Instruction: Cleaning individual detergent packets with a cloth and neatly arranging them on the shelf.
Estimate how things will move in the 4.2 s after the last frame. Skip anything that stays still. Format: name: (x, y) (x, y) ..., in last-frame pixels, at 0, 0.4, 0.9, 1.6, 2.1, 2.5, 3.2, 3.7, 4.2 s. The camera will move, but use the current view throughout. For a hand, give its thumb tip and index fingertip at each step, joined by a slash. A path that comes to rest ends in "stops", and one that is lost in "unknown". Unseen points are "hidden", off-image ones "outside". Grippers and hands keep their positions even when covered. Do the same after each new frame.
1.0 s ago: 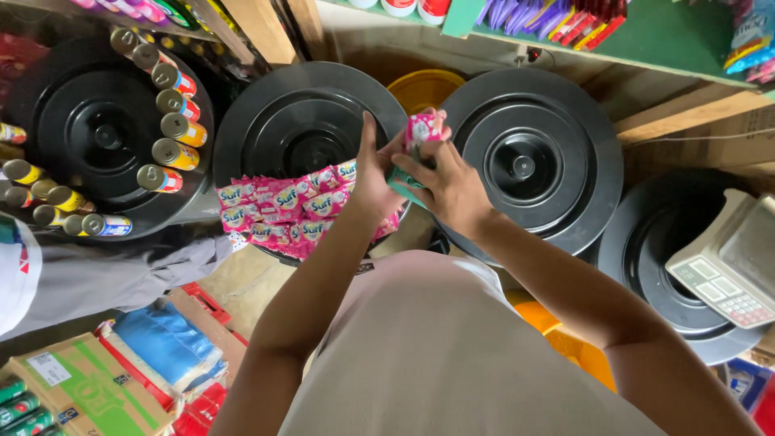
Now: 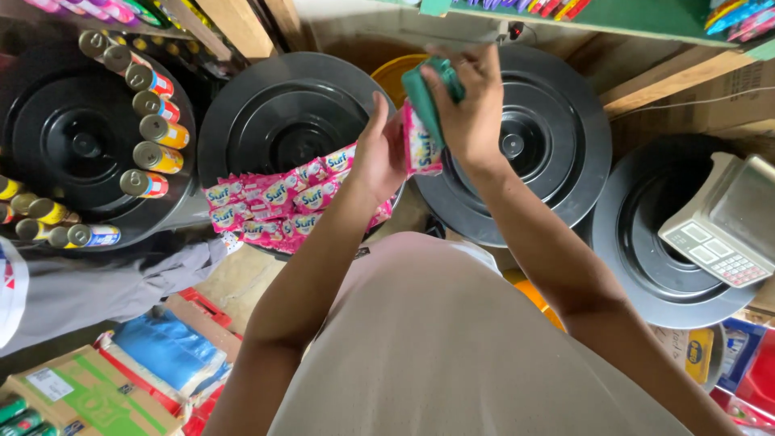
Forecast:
pink detergent packet: (421, 139) (401, 129) (402, 155) (398, 91) (388, 121) (383, 108) (410, 136) (467, 159) (648, 12)
green cloth: (429, 92) (412, 139) (411, 139) (392, 137) (388, 145) (372, 158) (483, 166) (496, 173) (496, 173)
left hand: (369, 97)/(429, 99) (376, 93)/(416, 86) (391, 103)/(419, 109) (361, 90)/(407, 72) (358, 111)/(395, 96) (351, 107)/(392, 87) (419, 141)/(405, 104) (460, 166)/(456, 133) (641, 18)/outside
right hand: (422, 74)/(433, 47) (403, 126)/(407, 97) (403, 125)/(410, 98) (387, 125)/(381, 95) (390, 133)/(388, 108) (375, 151)/(365, 123) (498, 157)/(501, 153) (524, 172)/(522, 163) (657, 57)/outside

